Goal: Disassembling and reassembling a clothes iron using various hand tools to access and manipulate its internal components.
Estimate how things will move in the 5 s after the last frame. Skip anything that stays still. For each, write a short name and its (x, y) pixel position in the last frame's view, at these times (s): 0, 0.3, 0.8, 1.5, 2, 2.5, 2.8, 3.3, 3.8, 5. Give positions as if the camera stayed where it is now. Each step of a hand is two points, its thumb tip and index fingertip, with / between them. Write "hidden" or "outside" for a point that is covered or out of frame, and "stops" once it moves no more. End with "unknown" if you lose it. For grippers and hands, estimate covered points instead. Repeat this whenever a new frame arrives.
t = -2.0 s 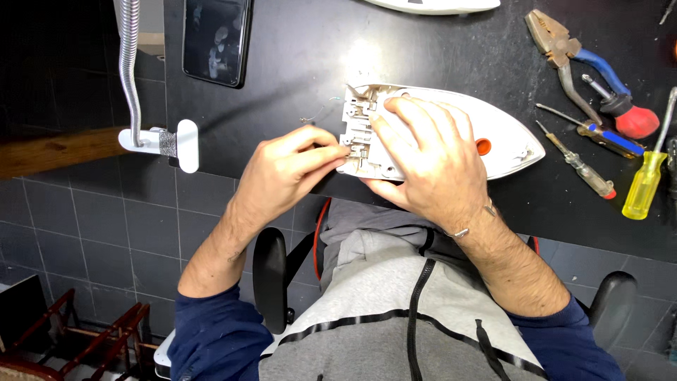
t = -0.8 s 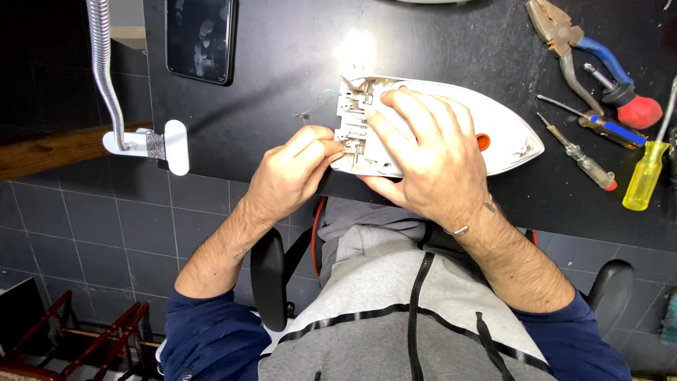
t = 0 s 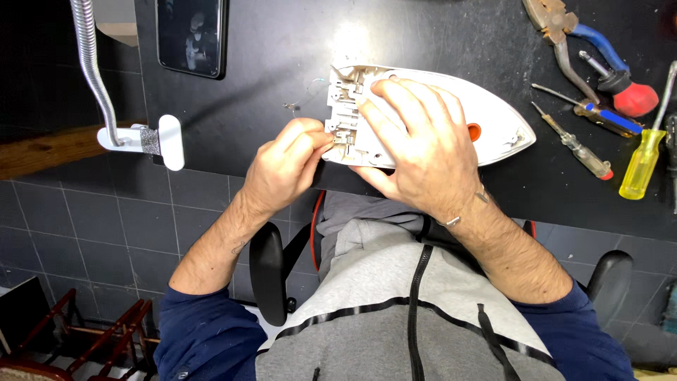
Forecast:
clear tester screwdriver with red cap: (573, 144) (573, 144) (573, 144) (573, 144) (563, 173) (402, 164) (394, 156) (393, 158) (390, 152) (389, 152)
right hand: (342, 157)/(362, 101) (341, 155)/(361, 99) (349, 169)/(368, 121) (581, 153)/(597, 139) (571, 171)/(567, 160) (408, 156)/(396, 150) (399, 151)/(387, 145) (404, 151)/(385, 144) (415, 145)/(385, 145) (391, 144)/(388, 148)

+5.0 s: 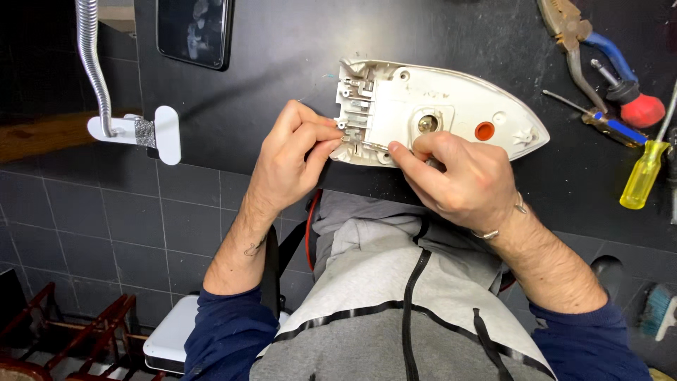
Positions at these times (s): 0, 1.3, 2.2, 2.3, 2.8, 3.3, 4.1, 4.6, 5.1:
clear tester screwdriver with red cap: (400, 155) (398, 153) (461, 169) stops
thin wire with tiny indicator bulb: hidden hidden (297, 105) (297, 105) (304, 117) (306, 115) (315, 125) (313, 126) (311, 147)
left hand: (337, 136)/(340, 133) (336, 134)/(338, 129) (271, 119)/(264, 100) (272, 114)/(267, 92) (298, 106)/(296, 100) (291, 103)/(292, 94) (336, 80)/(346, 77) (342, 84)/(347, 82) (336, 99)/(338, 100)
right hand: (404, 146)/(399, 150) (400, 145)/(395, 151) (452, 161)/(467, 161) (453, 160)/(468, 161) (454, 160)/(465, 160) (456, 157)/(462, 159) (452, 160)/(459, 160) stops

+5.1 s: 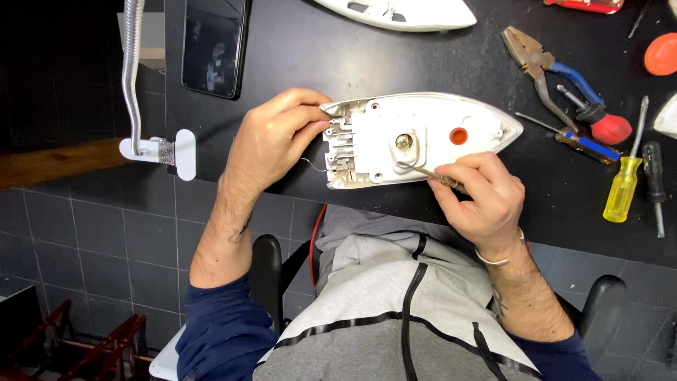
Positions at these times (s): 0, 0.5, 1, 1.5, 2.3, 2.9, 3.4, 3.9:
white clothes iron body: (415, 138) (409, 141) (412, 141) (407, 139) (401, 142) (390, 139) (389, 135) (389, 131)
clear tester screwdriver with red cap: (444, 180) (458, 170) (469, 167) (471, 172) (464, 157) (446, 132) (489, 167) (493, 164)
thin wire with tiny indicator bulb: (304, 160) (316, 213) (327, 227) (330, 232) (400, 245) stops
left hand: (328, 120)/(329, 121) (319, 177)/(319, 176) (319, 191)/(316, 179) (325, 190)/(323, 179) (355, 240)/(349, 182) (366, 227)/(360, 193) (373, 226)/(362, 190) (378, 221)/(366, 189)
right hand: (433, 171)/(440, 169) (444, 160)/(453, 162) (459, 157)/(462, 158) (457, 165)/(460, 163) (457, 159)/(454, 155) (440, 134)/(436, 132) (478, 159)/(482, 156) (482, 160)/(499, 166)

